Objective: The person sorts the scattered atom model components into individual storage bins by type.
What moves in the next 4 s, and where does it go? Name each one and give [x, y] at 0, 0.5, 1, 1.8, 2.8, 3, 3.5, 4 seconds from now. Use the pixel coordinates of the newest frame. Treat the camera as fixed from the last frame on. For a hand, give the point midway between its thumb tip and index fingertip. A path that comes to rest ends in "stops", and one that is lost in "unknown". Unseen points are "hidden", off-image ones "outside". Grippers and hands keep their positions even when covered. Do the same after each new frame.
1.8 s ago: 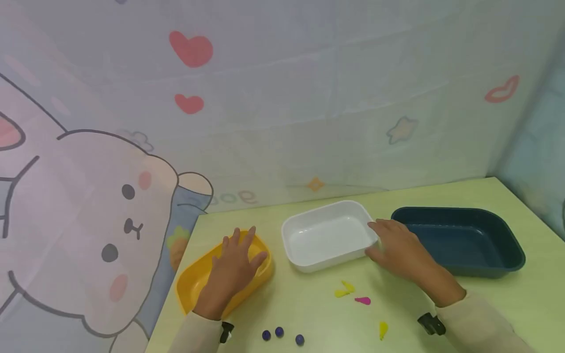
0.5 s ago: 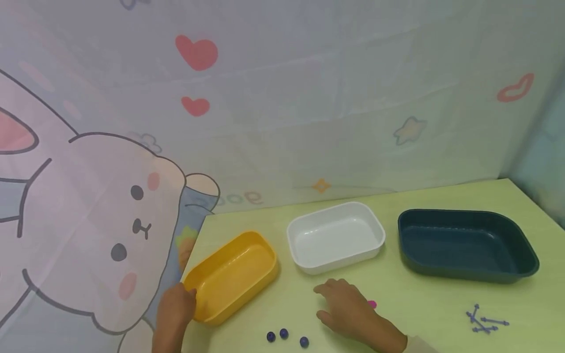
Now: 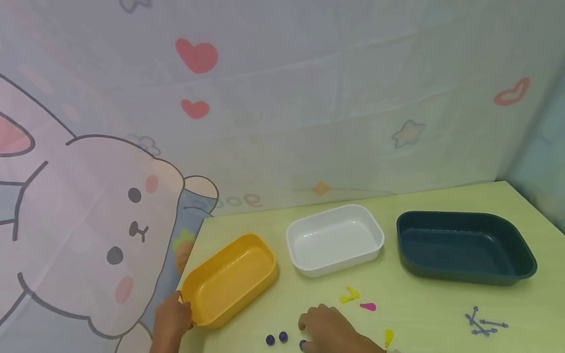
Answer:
purple atom ball: [303, 344] [304, 345] [303, 337] [277, 303] [245, 275] [242, 275] [235, 277] [225, 280]
right hand: [299, 328] [301, 336] [299, 327] [276, 297] [250, 269] [248, 268] [248, 267] [254, 272]

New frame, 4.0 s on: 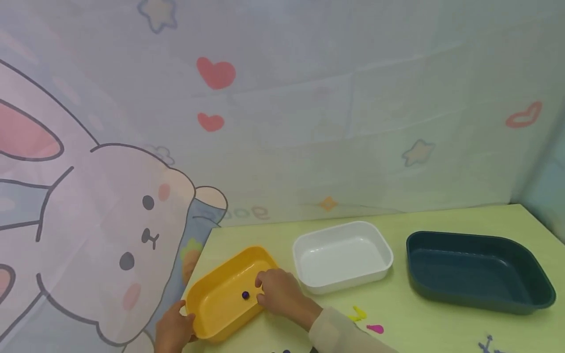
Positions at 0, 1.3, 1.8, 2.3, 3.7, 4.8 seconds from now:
purple atom ball: [286, 351] [286, 351] [286, 351] outside [281, 344] [261, 307]
right hand: [258, 286] [278, 330] [282, 341] [279, 348] [281, 333] [262, 301]

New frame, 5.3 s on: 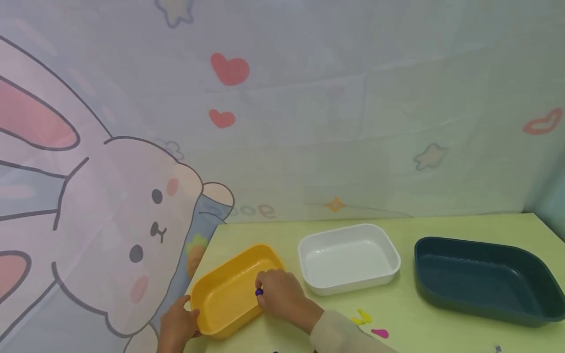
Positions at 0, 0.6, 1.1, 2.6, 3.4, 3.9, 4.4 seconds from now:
right hand: [260, 286] [260, 276] [263, 283] [267, 330] [272, 342] stops

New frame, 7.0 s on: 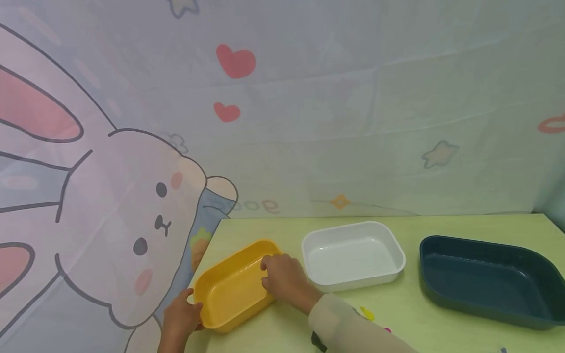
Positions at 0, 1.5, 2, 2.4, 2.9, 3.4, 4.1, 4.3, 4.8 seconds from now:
yellow teardrop orbital piece: [367, 312] [367, 312] [367, 312] [367, 312] [367, 312] [367, 312] [367, 312] [367, 312] [372, 298]
left hand: [200, 289] [202, 284] [217, 276] [234, 270] [260, 259] [281, 255] [304, 251] stops
right hand: [266, 268] [287, 269] [304, 268] [313, 271] [329, 273] [345, 276] [366, 289] [369, 293] [371, 294]

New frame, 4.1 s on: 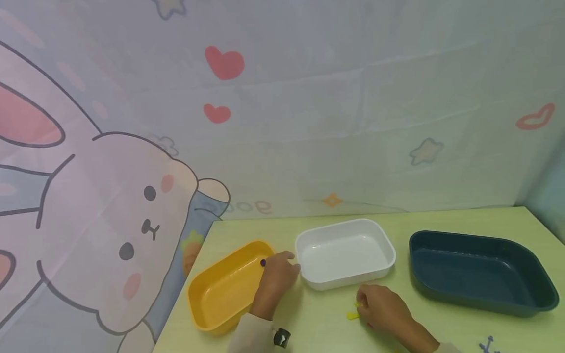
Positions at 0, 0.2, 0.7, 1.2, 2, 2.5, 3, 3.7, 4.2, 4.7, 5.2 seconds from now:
yellow teardrop orbital piece: [357, 305] [357, 305] [359, 307] [359, 308] [356, 312] [356, 309] [356, 290] [348, 259] [347, 264] [346, 269] [345, 274]
right hand: [354, 297] [358, 300] [359, 302] [358, 303] [357, 305] [357, 303] [355, 283] [347, 256] [345, 253] [348, 259] [347, 277]

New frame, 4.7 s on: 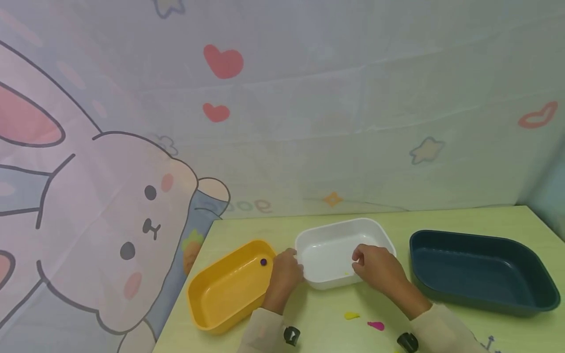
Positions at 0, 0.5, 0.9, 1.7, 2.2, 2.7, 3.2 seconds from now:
yellow teardrop orbital piece: [351, 316] [351, 316] [351, 316] [347, 316] [348, 316] [347, 315] [347, 302]
right hand: [349, 258] [348, 276] [345, 294] [346, 308] [346, 308] [344, 306] [344, 295]

